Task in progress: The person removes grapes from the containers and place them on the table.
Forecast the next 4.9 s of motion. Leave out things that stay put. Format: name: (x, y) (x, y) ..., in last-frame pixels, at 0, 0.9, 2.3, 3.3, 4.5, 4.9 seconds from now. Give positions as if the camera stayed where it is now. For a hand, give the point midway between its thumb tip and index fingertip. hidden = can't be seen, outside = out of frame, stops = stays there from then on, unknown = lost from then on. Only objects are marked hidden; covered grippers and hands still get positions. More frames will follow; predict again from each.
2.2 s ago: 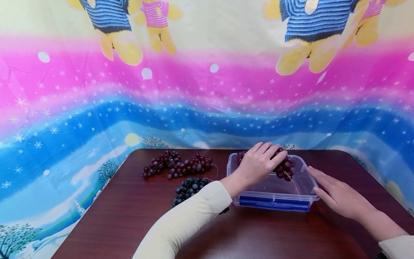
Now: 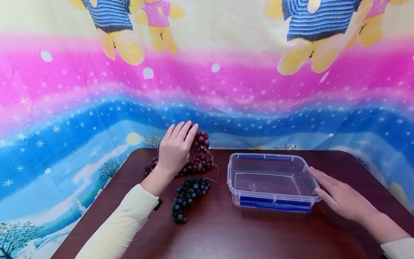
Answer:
bunch of large red grapes: (185, 145) (159, 158) (139, 173) (138, 184) (139, 189) (137, 192)
left hand: (193, 130) (164, 145) (145, 161) (144, 175) (146, 180) (145, 181)

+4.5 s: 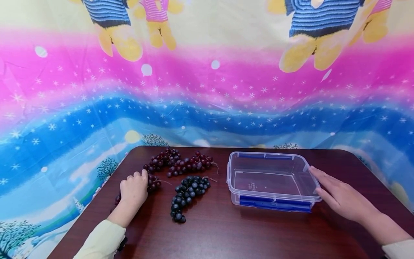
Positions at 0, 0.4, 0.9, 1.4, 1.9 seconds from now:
left hand: (144, 178) (144, 180) (142, 183) (143, 184) (149, 187)

